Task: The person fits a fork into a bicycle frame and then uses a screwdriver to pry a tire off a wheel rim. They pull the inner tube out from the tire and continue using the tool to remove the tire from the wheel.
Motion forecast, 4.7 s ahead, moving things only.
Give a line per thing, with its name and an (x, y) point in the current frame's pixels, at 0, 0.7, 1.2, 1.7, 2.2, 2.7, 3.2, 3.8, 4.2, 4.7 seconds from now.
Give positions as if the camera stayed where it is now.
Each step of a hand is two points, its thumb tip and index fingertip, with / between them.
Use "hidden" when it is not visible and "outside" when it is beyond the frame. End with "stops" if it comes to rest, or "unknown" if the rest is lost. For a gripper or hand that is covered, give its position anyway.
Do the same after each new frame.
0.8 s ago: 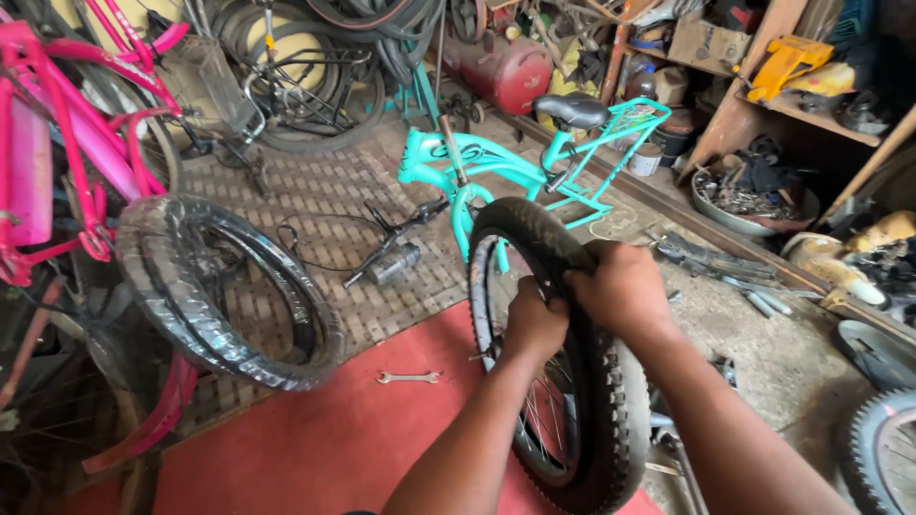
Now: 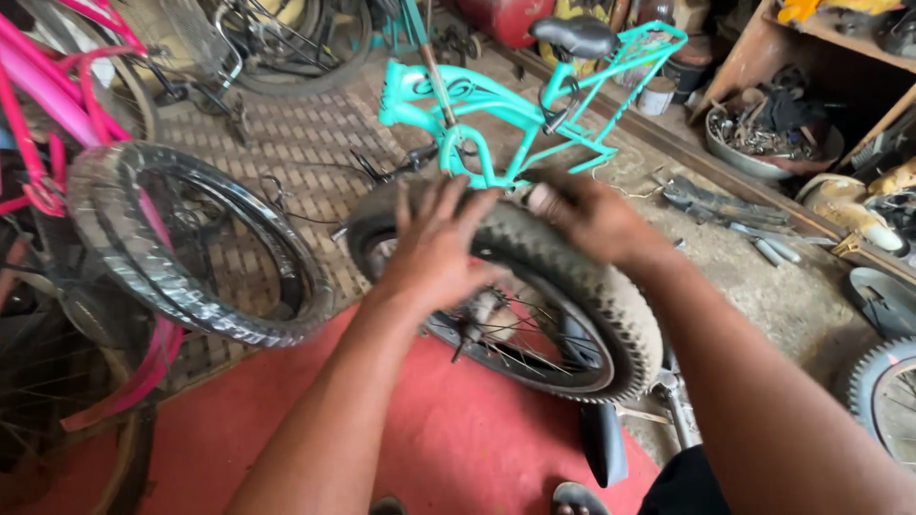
spoked bicycle wheel with dusty knobby tire: (501, 293) (470, 253) (471, 257) (464, 259) (466, 255) (451, 272) (417, 310) (421, 304) (407, 307) (416, 309)
black rubber inner tube: (598, 408) (617, 337) (639, 319) (749, 294) (724, 385) stops
screwdriver with green handle and yellow shaft: hidden hidden (591, 334) (591, 334) (618, 291) (645, 246) (485, 163) (538, 268) (498, 243) (501, 234)
left hand: (506, 276)/(496, 184) (423, 205)/(382, 159) (422, 214)/(383, 167) (436, 215)/(395, 174) (443, 216)/(401, 173) (447, 220)/(406, 178) (421, 264)/(379, 216) (426, 233)/(410, 201) (436, 236)/(416, 183) (430, 243)/(419, 200)
right hand: (537, 204)/(538, 179) (572, 334)/(602, 320) (673, 286)/(704, 281) (816, 184)/(829, 175) (570, 369)/(567, 348) (665, 243)/(664, 243) (512, 191)/(538, 175) (565, 284)/(566, 255) (534, 260)/(530, 240) (558, 233)/(530, 221)

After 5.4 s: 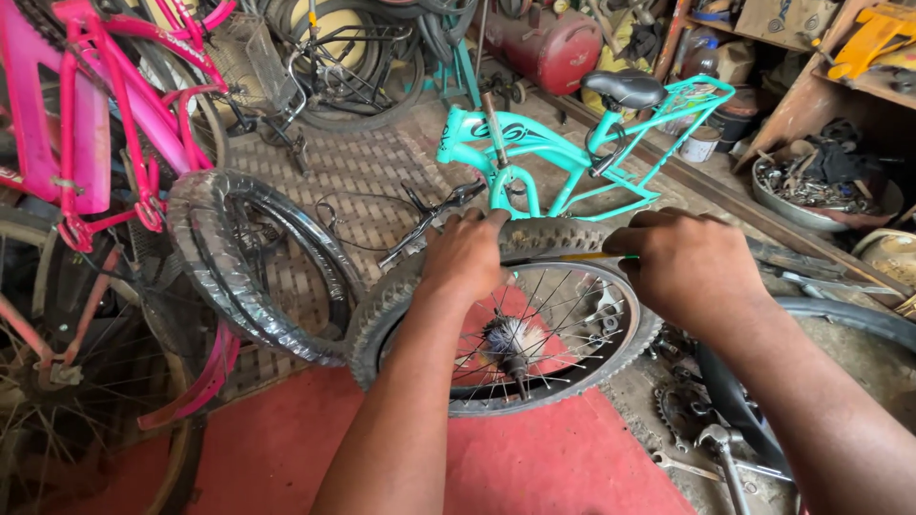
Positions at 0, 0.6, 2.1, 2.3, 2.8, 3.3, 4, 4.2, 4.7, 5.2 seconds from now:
spoked bicycle wheel with dusty knobby tire: (505, 320) (501, 320) (505, 316) (501, 321) (503, 342) (517, 363) (518, 367) (522, 379) (518, 393) (512, 380)
screwdriver with green handle and yellow shaft: (601, 257) (589, 250) (537, 271) (535, 276) (546, 285) (560, 260) (559, 247) (571, 270) (568, 262) (589, 285)
left hand: (511, 280)/(505, 218) (497, 266)/(497, 213) (495, 259)/(477, 226) (492, 259)/(480, 235) (486, 277)/(477, 260) (522, 300)/(514, 283) (581, 281)/(545, 282) (594, 290)/(557, 293) (603, 329)/(585, 301) (575, 302)/(566, 296)
right hand: (634, 263)/(610, 252) (616, 259)/(599, 248) (568, 326)/(554, 291) (562, 334)/(553, 300) (577, 298)/(564, 293) (532, 195)/(536, 190) (492, 193)/(494, 178) (483, 180)/(509, 178) (491, 205)/(504, 197) (502, 180)/(519, 173)

